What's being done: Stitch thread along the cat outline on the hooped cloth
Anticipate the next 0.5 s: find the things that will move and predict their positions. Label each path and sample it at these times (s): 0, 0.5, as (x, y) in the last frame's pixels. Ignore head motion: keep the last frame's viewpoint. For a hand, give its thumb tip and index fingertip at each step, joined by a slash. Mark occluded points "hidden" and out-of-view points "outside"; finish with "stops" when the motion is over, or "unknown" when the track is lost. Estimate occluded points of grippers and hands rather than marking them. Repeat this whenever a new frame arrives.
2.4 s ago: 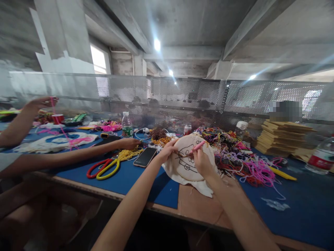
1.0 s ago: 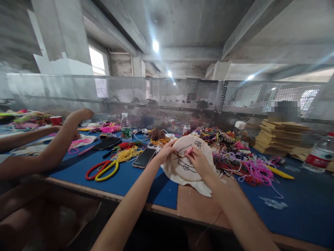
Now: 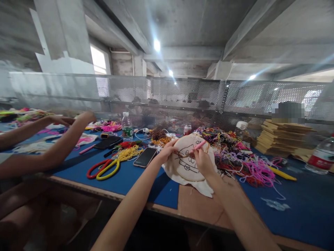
pink punch needle pen: (199, 146) (191, 151)

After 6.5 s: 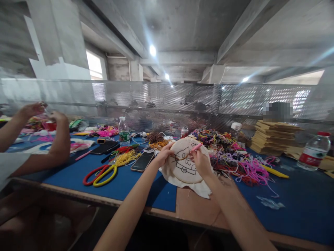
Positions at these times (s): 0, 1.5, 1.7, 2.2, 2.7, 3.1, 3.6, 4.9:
left hand: (126, 129)/(128, 119) (174, 155)/(180, 142) (174, 154)/(179, 142) (175, 154)/(180, 142) (173, 156)/(179, 142) (174, 155)/(179, 142) (171, 148)/(176, 144) (173, 155)/(179, 142)

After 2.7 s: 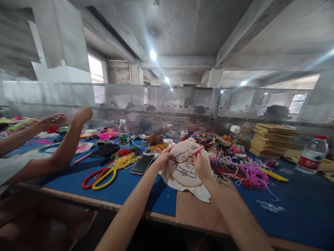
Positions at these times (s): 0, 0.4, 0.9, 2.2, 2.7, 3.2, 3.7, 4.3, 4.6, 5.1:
left hand: (173, 158)/(179, 145) (174, 158)/(179, 145) (172, 151)/(176, 147) (173, 158)/(179, 145) stops

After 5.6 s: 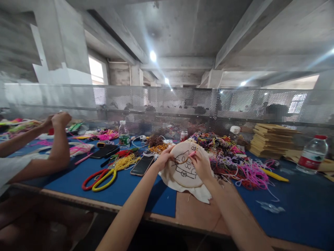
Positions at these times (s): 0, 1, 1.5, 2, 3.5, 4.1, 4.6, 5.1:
pink punch needle pen: (192, 154) (196, 152) (199, 151) (198, 152) (194, 152) (197, 153) stops
left hand: (173, 159)/(179, 145) (173, 159)/(179, 146) (173, 159)/(179, 146) (173, 159)/(179, 146) (178, 154)/(179, 150) (178, 153)/(178, 148) stops

